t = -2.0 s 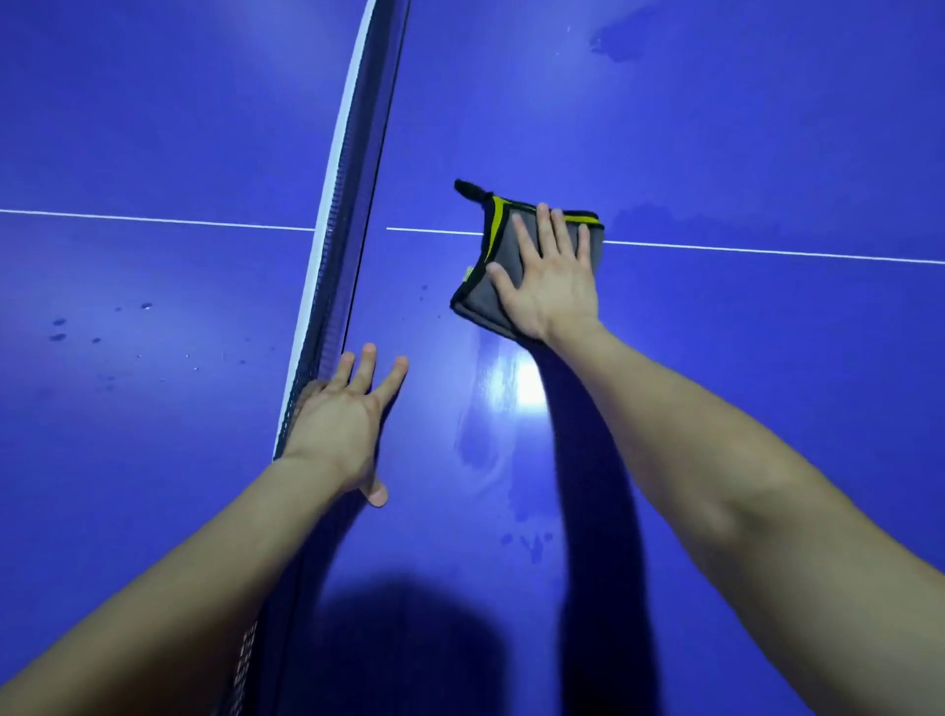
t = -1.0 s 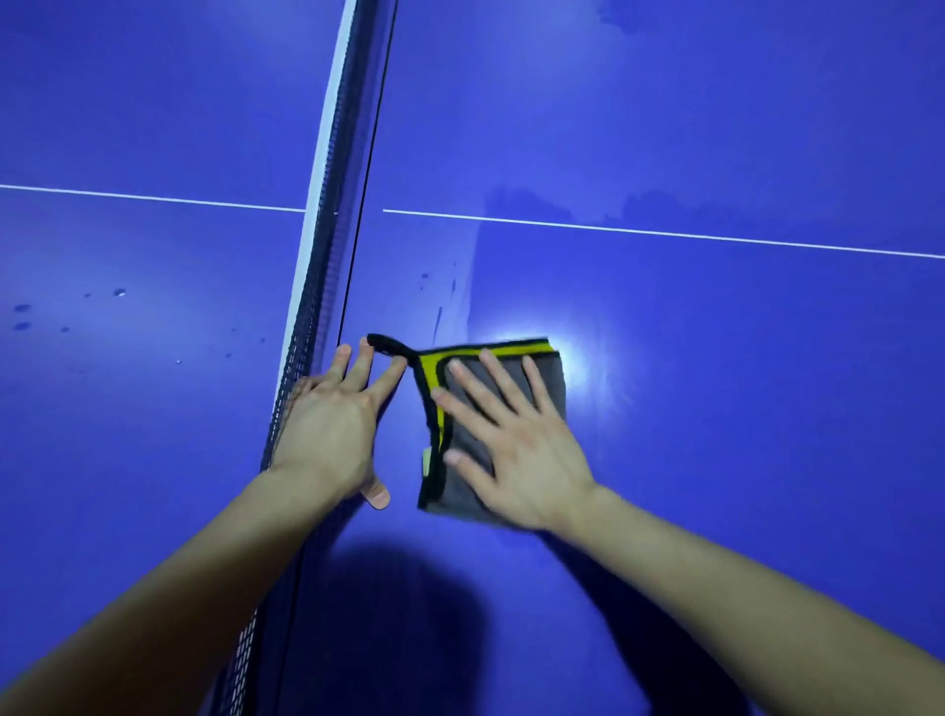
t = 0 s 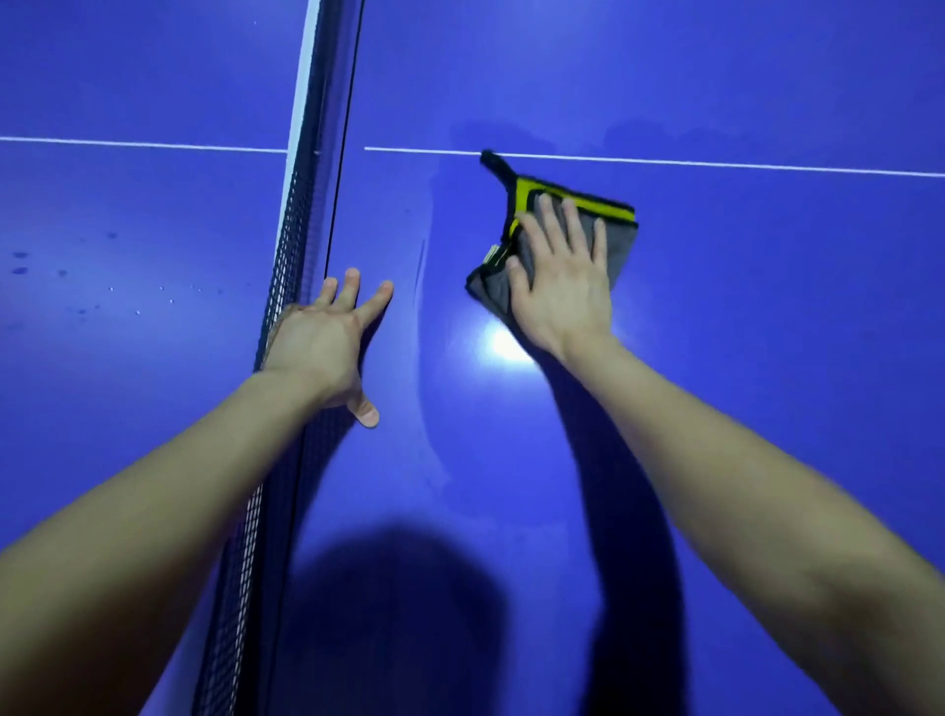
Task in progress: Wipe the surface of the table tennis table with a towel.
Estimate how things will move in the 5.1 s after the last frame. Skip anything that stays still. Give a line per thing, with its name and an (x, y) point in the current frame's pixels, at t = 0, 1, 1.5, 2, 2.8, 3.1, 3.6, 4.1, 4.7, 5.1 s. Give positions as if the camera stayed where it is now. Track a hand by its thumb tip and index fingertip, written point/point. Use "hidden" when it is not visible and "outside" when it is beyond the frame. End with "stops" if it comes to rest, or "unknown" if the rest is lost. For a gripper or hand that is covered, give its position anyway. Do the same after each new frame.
gray towel with yellow and black trim: (554, 263) (498, 391) (487, 356) (568, 456) outside (530, 631) outside outside outside outside
left hand: (383, 433)/(391, 269) (402, 698)/(352, 499) (399, 697)/(353, 501) (398, 700)/(355, 500) outside/(345, 649) outside/(351, 653) outside/(352, 645) outside/(126, 700) outside/(176, 687) outside/(181, 680)
right hand: (512, 261)/(527, 214) (422, 420)/(466, 335) (415, 375)/(447, 304) (497, 468)/(527, 396) outside/(407, 687) (453, 649)/(478, 565) outside outside outside/(600, 708) outside/(540, 683)

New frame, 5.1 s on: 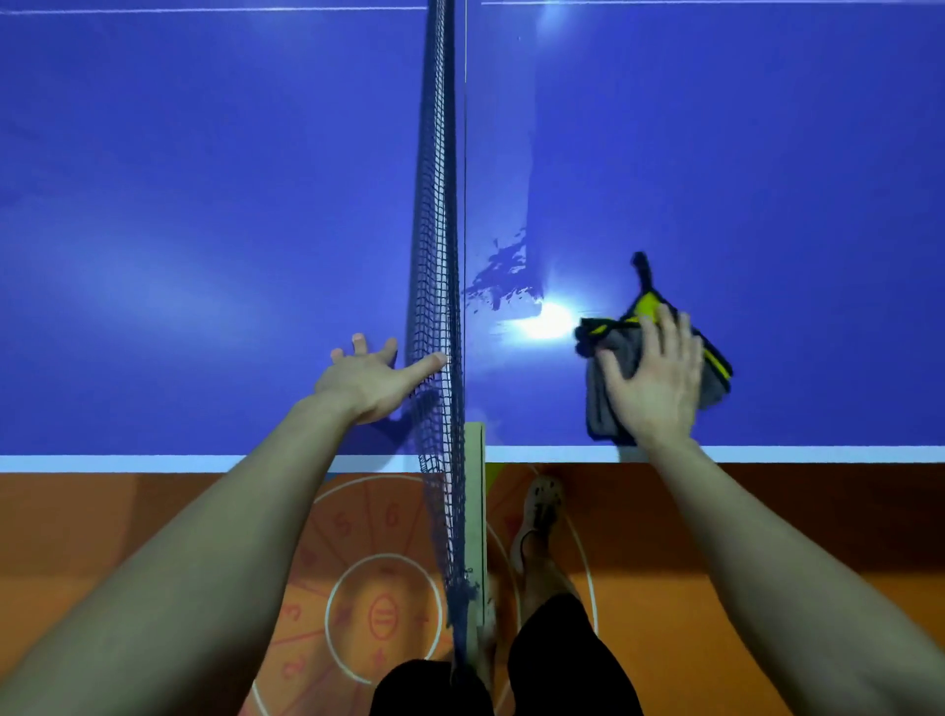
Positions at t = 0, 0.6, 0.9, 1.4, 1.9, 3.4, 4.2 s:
gray towel with yellow and black trim: (651, 369) (548, 351) (548, 350) (522, 326) (517, 347) (665, 259) (525, 286)
left hand: (444, 359)/(393, 338) (444, 359)/(395, 338) (442, 357)/(392, 337) (438, 359)/(388, 336) (442, 354)/(388, 331) (454, 359)/(385, 340) (439, 199)/(396, 188)
right hand: (606, 349)/(648, 316) (498, 340)/(529, 301) (500, 347)/(516, 299) (494, 350)/(468, 304) (506, 380)/(462, 344) (618, 258)/(644, 224) (487, 297)/(487, 253)

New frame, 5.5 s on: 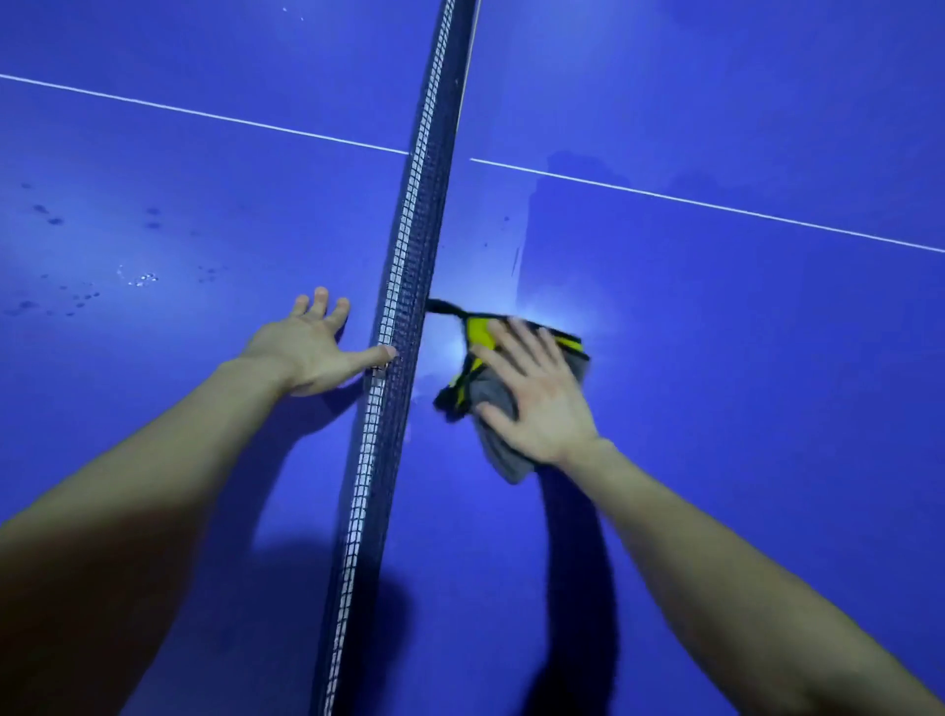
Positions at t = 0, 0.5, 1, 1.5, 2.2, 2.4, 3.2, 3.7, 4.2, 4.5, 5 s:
gray towel with yellow and black trim: (517, 387) (470, 381) (457, 447) (479, 340) (480, 314) (484, 202) (524, 236) (470, 316) (658, 390) (508, 412) (527, 487)
left hand: (397, 345)/(346, 292) (378, 342)/(344, 292) (375, 339)/(343, 292) (370, 341)/(345, 290) (374, 341)/(347, 289) (376, 343)/(347, 292) (381, 341)/(345, 294) (378, 346)/(344, 295) (381, 348)/(340, 299) (395, 350)/(339, 347) (344, 508)/(301, 481)
right hand: (481, 400)/(481, 341) (444, 409)/(418, 357) (432, 484)/(399, 424) (443, 364)/(428, 307) (453, 335)/(430, 285) (437, 203)/(451, 165) (490, 239)/(501, 201) (429, 319)/(449, 274) (615, 373)/(665, 348) (472, 417)/(491, 365) (479, 502)/(511, 445)

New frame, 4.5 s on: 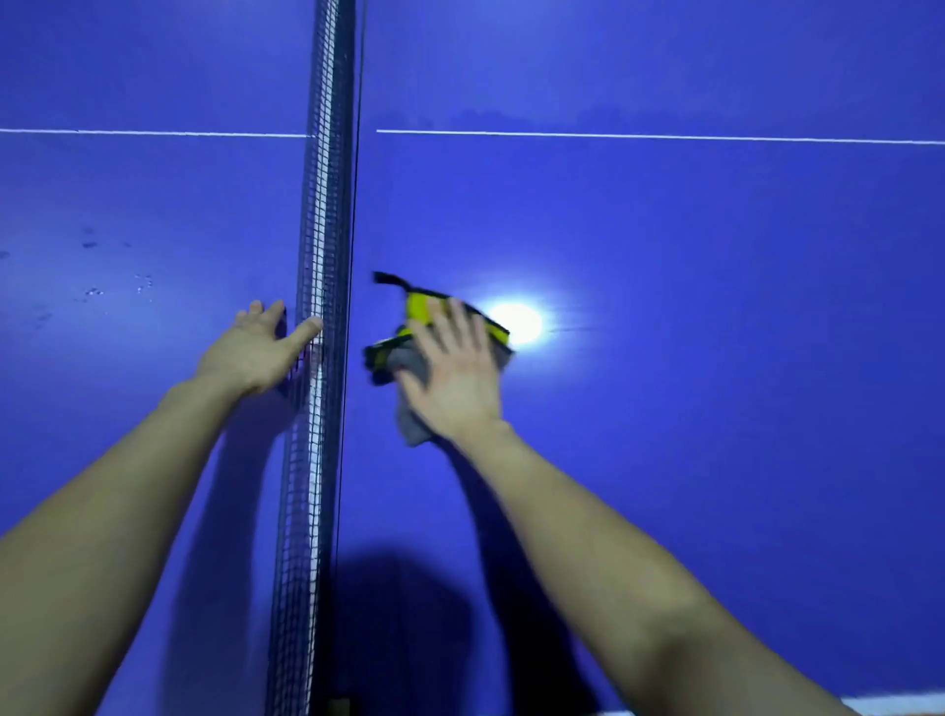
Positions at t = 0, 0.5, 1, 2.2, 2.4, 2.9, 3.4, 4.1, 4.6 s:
gray towel with yellow and black trim: (442, 360) (467, 425) (721, 519) (609, 666) (622, 668) outside outside (24, 456) (193, 271)
left hand: (322, 319)/(282, 328) (295, 465)/(260, 451) (307, 538)/(270, 523) (283, 714)/(257, 645) outside/(241, 714) outside outside outside (89, 298)/(98, 283)
right hand: (407, 369)/(419, 320) (424, 444)/(447, 390) (678, 502)/(719, 473) (565, 667)/(590, 614) (586, 657)/(601, 622) outside outside (71, 417)/(75, 409) (207, 300)/(236, 298)

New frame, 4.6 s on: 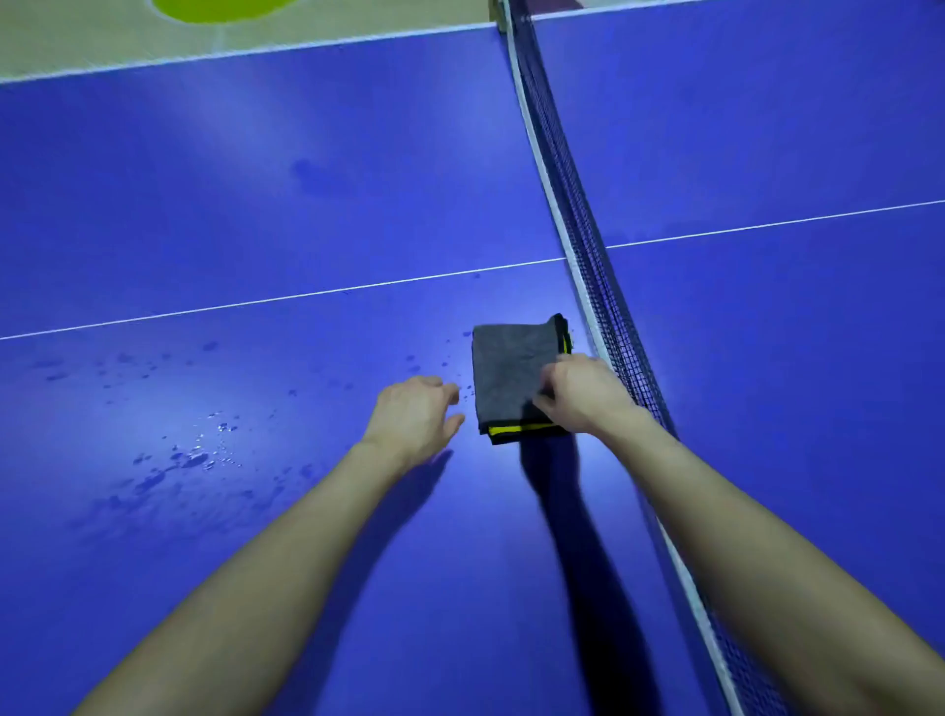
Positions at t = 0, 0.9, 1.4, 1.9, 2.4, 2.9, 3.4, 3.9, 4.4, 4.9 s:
gray towel with yellow and black trim: (521, 378) (551, 322) (565, 289) (590, 312) (604, 442) (563, 267) (544, 383) (533, 457) (490, 315) (486, 311)
left hand: (459, 411)/(450, 399) (432, 370)/(416, 342) (433, 366)/(417, 339) (434, 367)/(418, 340) (437, 368)/(419, 342) (431, 368)/(418, 340) (427, 367)/(415, 340) (426, 367)/(413, 341) (424, 368)/(414, 342) (416, 373)/(412, 342)
right hand: (543, 399)/(556, 395) (514, 317)/(525, 281) (528, 278)/(537, 248) (559, 298)/(570, 269) (558, 451)/(570, 402) (532, 263)/(546, 234) (502, 391)/(505, 348) (492, 468)/(495, 416) (456, 313)/(468, 279) (452, 310)/(465, 276)

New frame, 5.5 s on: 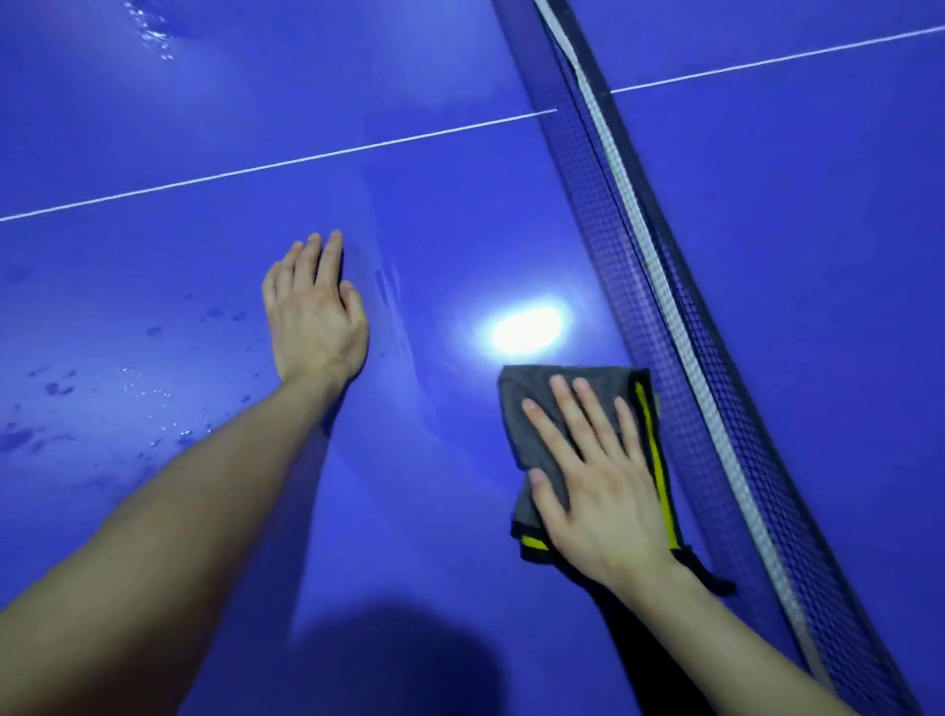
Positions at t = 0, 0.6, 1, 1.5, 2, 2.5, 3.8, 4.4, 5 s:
gray towel with yellow and black trim: (588, 465) (588, 403) (644, 456) (665, 495) (613, 453) (612, 405) (656, 543) (710, 690) outside
left hand: (342, 283)/(330, 238) (413, 487)/(392, 446) (423, 493)/(392, 448) stops
right hand: (538, 468)/(538, 398) (541, 399)/(559, 334) (592, 440)/(621, 376) (598, 506)/(638, 422) (534, 443)/(592, 369) (543, 377)/(610, 330) (609, 492)/(686, 460) (664, 619)/(747, 593) outside

